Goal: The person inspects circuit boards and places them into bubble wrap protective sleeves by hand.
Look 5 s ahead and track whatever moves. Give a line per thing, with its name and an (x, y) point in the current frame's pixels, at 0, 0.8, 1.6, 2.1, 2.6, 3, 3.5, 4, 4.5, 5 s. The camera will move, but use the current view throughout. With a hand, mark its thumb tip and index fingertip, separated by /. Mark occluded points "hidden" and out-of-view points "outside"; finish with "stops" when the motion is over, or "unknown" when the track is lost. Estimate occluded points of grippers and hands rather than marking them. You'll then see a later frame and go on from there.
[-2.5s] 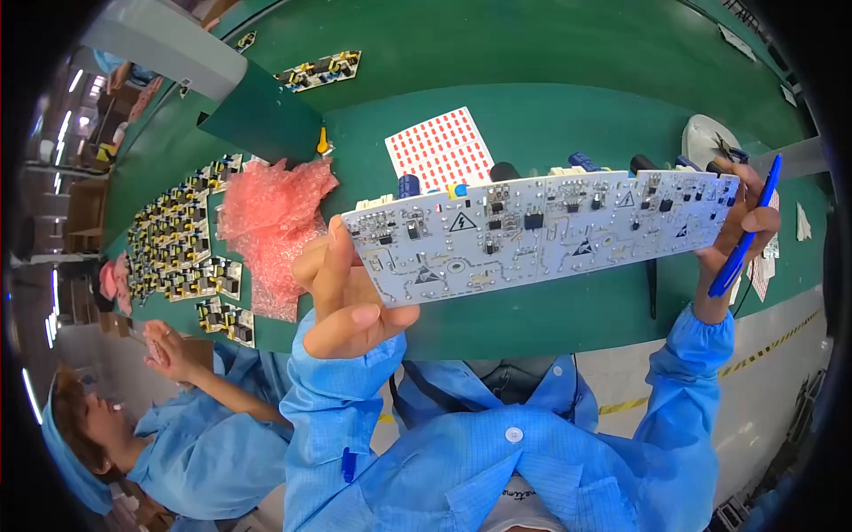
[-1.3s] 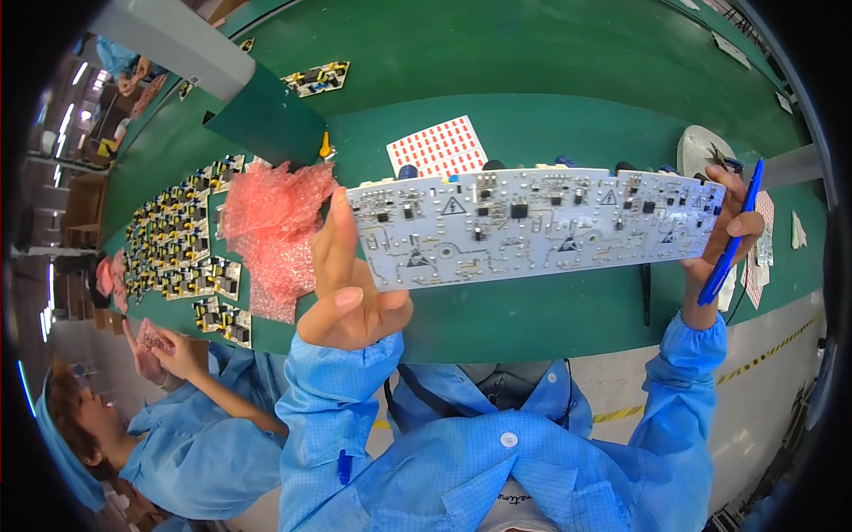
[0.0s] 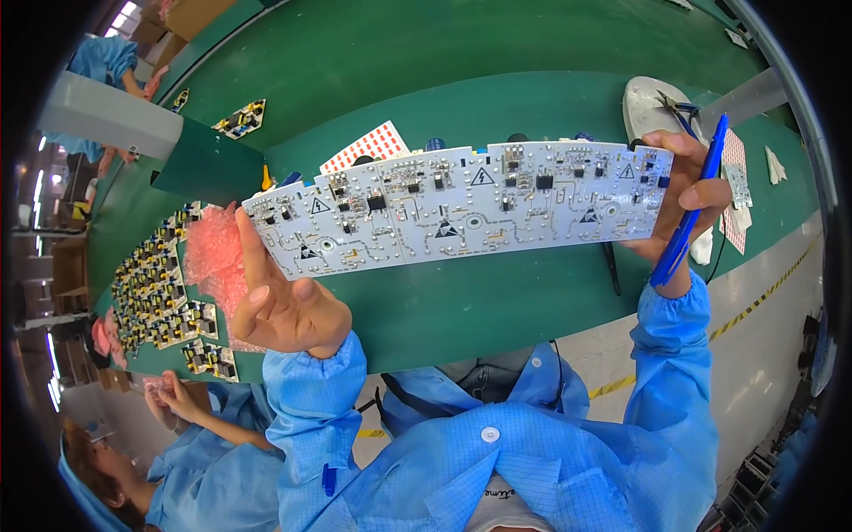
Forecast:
blue marker pen: (694, 202) (698, 213) (686, 215) (687, 217) (686, 221) (659, 157) (643, 368) (449, 356) (418, 355) (531, 366)
small white circuit board: (290, 233) (282, 233) (307, 194) (301, 192) (302, 194) (352, 173) (410, 196) (573, 220) (525, 228) (514, 250)
small white circuit board: (413, 210) (406, 215) (403, 191) (396, 193) (395, 195) (451, 155) (470, 239) (536, 263) (476, 278) (471, 280)
small white circuit board: (580, 193) (583, 202) (558, 194) (554, 197) (553, 201) (572, 147) (554, 313) (492, 311) (428, 318) (420, 318)
left hand: (297, 274)/(263, 286) (290, 272)/(255, 281) (298, 238)/(252, 229) (296, 234)/(248, 227) (295, 235)/(252, 226) (311, 218)/(294, 187) (347, 210)/(364, 159) (455, 352)/(475, 288) (434, 346)/(407, 310) (422, 348)/(392, 301)
right hand: (609, 233)/(680, 195) (614, 243)/(687, 208) (596, 242)/(668, 207) (594, 244)/(667, 215) (594, 248)/(665, 222) (591, 196)/(640, 141) (560, 359)/(615, 386) (469, 377)/(461, 379) (439, 368)/(430, 370) (504, 386)/(513, 342)

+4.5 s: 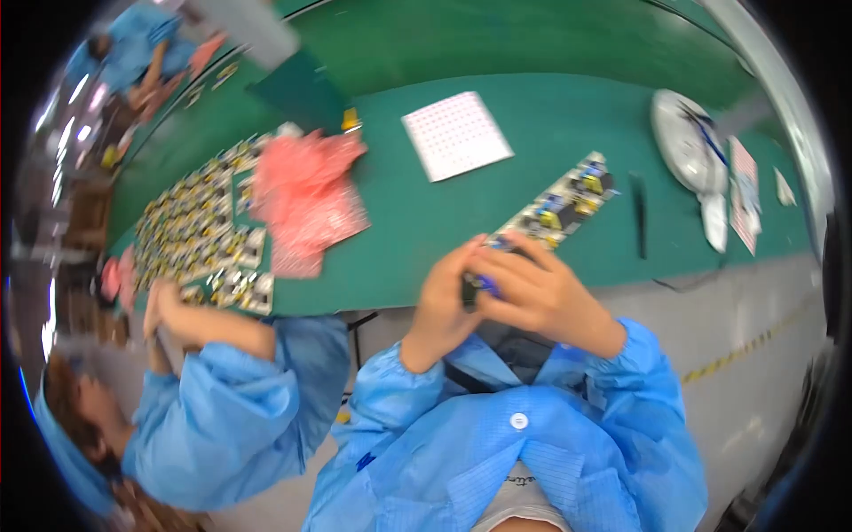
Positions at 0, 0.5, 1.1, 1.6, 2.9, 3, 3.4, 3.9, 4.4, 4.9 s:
blue marker pen: (485, 285) (590, 294) (587, 299) (590, 258) (554, 140) (553, 141) (566, 132) (589, 125) (604, 122) (545, 151)
small white circuit board: (586, 184) (577, 198) (570, 196) (574, 192) (563, 212) (563, 215) (561, 209) (569, 195) (562, 194) (548, 217)
small white circuit board: (542, 222) (539, 222) (520, 226) (520, 229) (518, 228) (518, 229) (514, 224) (512, 223) (503, 221) (504, 224)
small white circuit board: (495, 255) (488, 255) (458, 260) (458, 262) (457, 262) (457, 263) (453, 257) (451, 257) (439, 252) (440, 254)
left hand: (489, 293)/(477, 246) (481, 289)/(466, 233) (455, 287)/(439, 232) (454, 287)/(445, 237) (450, 290)/(448, 242) (450, 290)/(446, 241) (450, 289)/(434, 230) (450, 287)/(429, 223) (436, 282)/(412, 216) (437, 282)/(414, 219)
right hand: (501, 302)/(496, 299) (568, 310)/(572, 278) (566, 272)/(567, 274) (559, 238)/(566, 248) (515, 153)/(555, 168) (515, 153)/(554, 168) (522, 141)/(560, 161) (545, 119)/(582, 144) (560, 102)/(585, 136) (508, 160)/(540, 174)

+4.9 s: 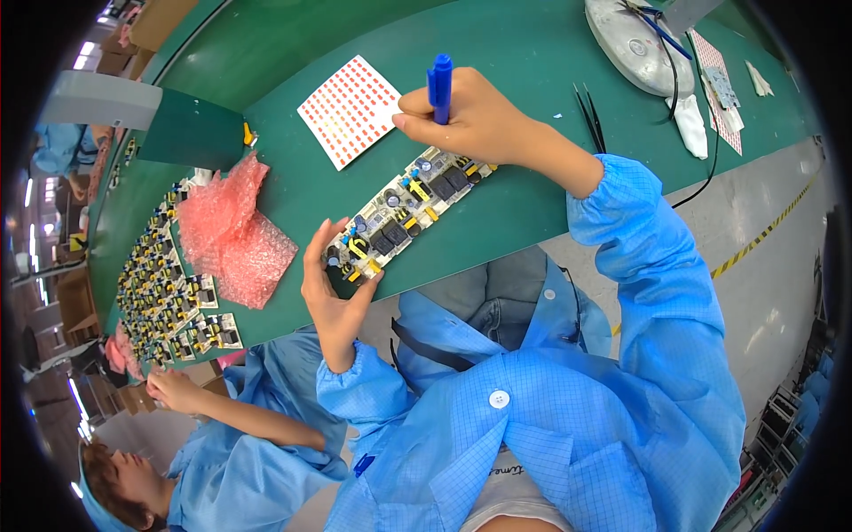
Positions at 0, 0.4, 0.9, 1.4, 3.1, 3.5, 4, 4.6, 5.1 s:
blue marker pen: (441, 93) (521, 30) (516, 49) (504, 126) (495, 155) (421, 280) (449, 301) (444, 263) (580, 122)
small white circuit board: (477, 165) (489, 134) (489, 137) (476, 145) (490, 146) (497, 154) stops
small white circuit board: (429, 188) (427, 185) (425, 185) (426, 192) (403, 213) (411, 243) (424, 281) (437, 232) (449, 226)
small white circuit board: (367, 243) (367, 241) (365, 240) (367, 247) (361, 254) (375, 271) (385, 298) (368, 222) (360, 234)
left hand: (377, 272)/(325, 219) (378, 272)/(324, 217) (378, 273)/(322, 216) (386, 277)/(324, 215) (420, 254)/(332, 230) (429, 266)/(361, 234) (449, 290)/(400, 270) (413, 236)/(343, 194) (291, 266)/(269, 262)
right hand: (397, 121)/(445, 122) (466, 30)/(507, 58) (470, 60)/(507, 77) (483, 156)/(486, 120) (497, 188)/(514, 130) (468, 274)/(453, 237) (461, 294)/(458, 268) (443, 275)/(455, 227) (591, 95)/(567, 72)

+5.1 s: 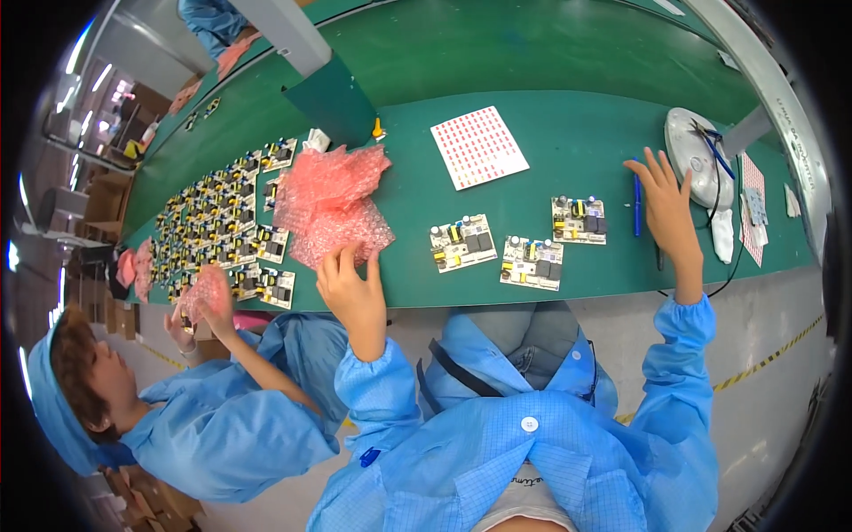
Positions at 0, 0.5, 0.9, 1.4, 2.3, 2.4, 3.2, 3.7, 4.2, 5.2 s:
pink bubble wrap sleeve: (351, 233) (341, 225) (419, 253) (481, 325) (495, 342) (494, 345) (458, 336) (498, 342) (490, 336) (415, 313)
left hand: (371, 255)/(353, 243) (362, 238)/(355, 235) (424, 289)/(416, 283) (458, 328)/(448, 323) (484, 347)/(475, 344) (489, 342)/(471, 344) (469, 344)/(445, 340) (494, 355)/(482, 339) (433, 386)/(438, 270) (361, 310)/(393, 254)
right hand: (651, 194)/(639, 172) (578, 263)/(576, 255) (492, 324)/(487, 302) (499, 337)/(499, 332) (523, 342)/(524, 339) (521, 339)/(524, 337) (526, 348)/(528, 338) (505, 363)/(510, 350) (526, 352)/(502, 339) (547, 235)/(557, 184)

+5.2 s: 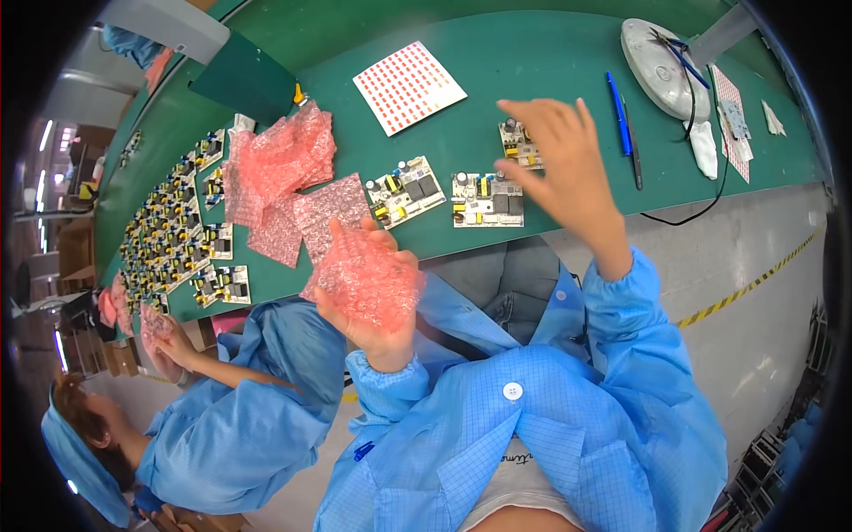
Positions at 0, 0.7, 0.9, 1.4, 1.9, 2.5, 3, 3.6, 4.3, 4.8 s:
small white circuit board: (527, 144) (527, 88) (581, 113) (570, 110) (532, 145) (538, 140) (538, 140) (558, 141) (494, 239) (454, 255)
pink bubble wrap sleeve: (367, 281) (376, 275) (379, 273) (384, 267) (381, 260) (424, 261) (424, 257) (397, 232) (403, 251) (450, 260)
left hand: (310, 290)/(336, 221) (317, 288)/(345, 216) (320, 284)/(347, 213) (330, 276)/(357, 204) (306, 260)/(359, 194) (371, 318)/(373, 192) (385, 292)/(386, 189) (332, 245)/(353, 176) (366, 293)/(355, 197) (474, 316)/(371, 216)
right hand: (503, 167)/(503, 108) (550, 93)/(562, 88) (565, 95)/(586, 97) (553, 92)/(574, 89) (565, 159)/(573, 146) (474, 317)/(448, 296) (470, 294)/(450, 278) (576, 170)/(582, 156) (539, 262)/(540, 242) (503, 288)/(505, 255)

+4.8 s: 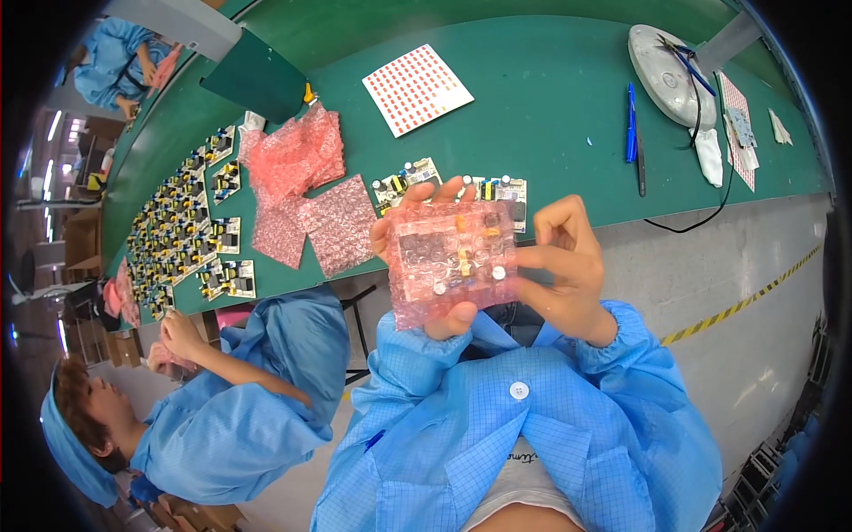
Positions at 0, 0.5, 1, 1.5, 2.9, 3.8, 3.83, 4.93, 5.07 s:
small white circuit board: (455, 255) (498, 183) (536, 98) stops
pink bubble wrap sleeve: (451, 261) (496, 186) (533, 97) stops
pink bubble wrap sleeve: (339, 225) (339, 225) (325, 232) (417, 229) (423, 245) (445, 261) (444, 262) (439, 272) (404, 264)
left hand: (473, 315)/(375, 215) (496, 250)/(482, 177) (349, 253)/(337, 251) (416, 251)/(419, 257) (421, 277)/(342, 206) (447, 299)/(372, 198) (444, 305)/(369, 201) (434, 312)/(406, 197) (394, 292)/(377, 195)
right hand: (503, 290)/(505, 257) (529, 192)/(508, 155) (549, 136)/(549, 117) (436, 281)/(440, 258) (481, 255)/(472, 228) (485, 285)/(453, 245) (493, 273)/(453, 243) (444, 341)/(428, 301) (469, 324)/(464, 292)

